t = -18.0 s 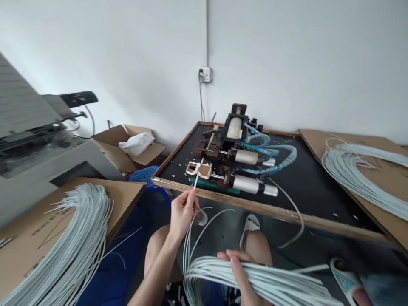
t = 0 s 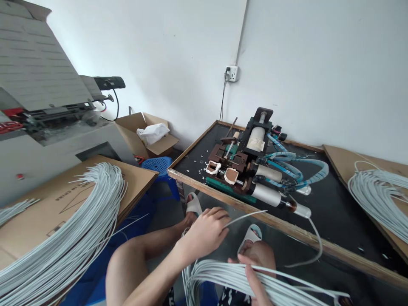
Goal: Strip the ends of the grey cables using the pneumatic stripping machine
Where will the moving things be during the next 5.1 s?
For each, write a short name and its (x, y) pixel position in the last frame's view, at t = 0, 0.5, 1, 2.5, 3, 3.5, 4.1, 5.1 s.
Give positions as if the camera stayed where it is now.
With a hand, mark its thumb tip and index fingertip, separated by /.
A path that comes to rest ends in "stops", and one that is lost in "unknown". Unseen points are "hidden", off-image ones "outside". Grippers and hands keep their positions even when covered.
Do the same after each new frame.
bundle of grey cables: (245, 277) (249, 278) (250, 277) hidden hidden (254, 278) (245, 289) outside
single grey cable: hidden (245, 260) (222, 224) (209, 190) (209, 189) (208, 196) (220, 238) hidden
left hand: (231, 228)/(238, 227) (248, 251)/(253, 259) (227, 224)/(231, 229) (212, 190)/(212, 202) (211, 188)/(211, 202) (209, 197)/(211, 202) (218, 238)/(222, 243) (206, 254)/(213, 258)
right hand: (243, 258)/(237, 260) (252, 229)/(249, 235) (248, 255)/(246, 261) unknown

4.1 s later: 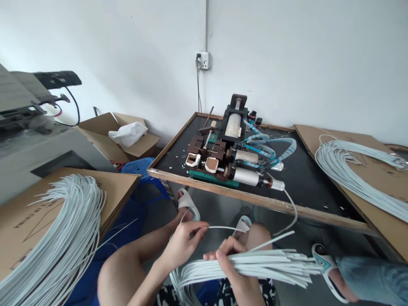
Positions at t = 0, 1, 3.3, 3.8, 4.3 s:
bundle of grey cables: (233, 267) (227, 304) (236, 259) (237, 256) (237, 252)
single grey cable: hidden hidden hidden (244, 248) (225, 219)
left hand: (207, 227)/(211, 231) (194, 246)/(202, 247) (222, 225)/(228, 212) (245, 257)/(252, 252) (225, 220)/(227, 226)
right hand: (219, 247)/(220, 262) (213, 278)/(214, 288) (225, 236)/(224, 250) unknown

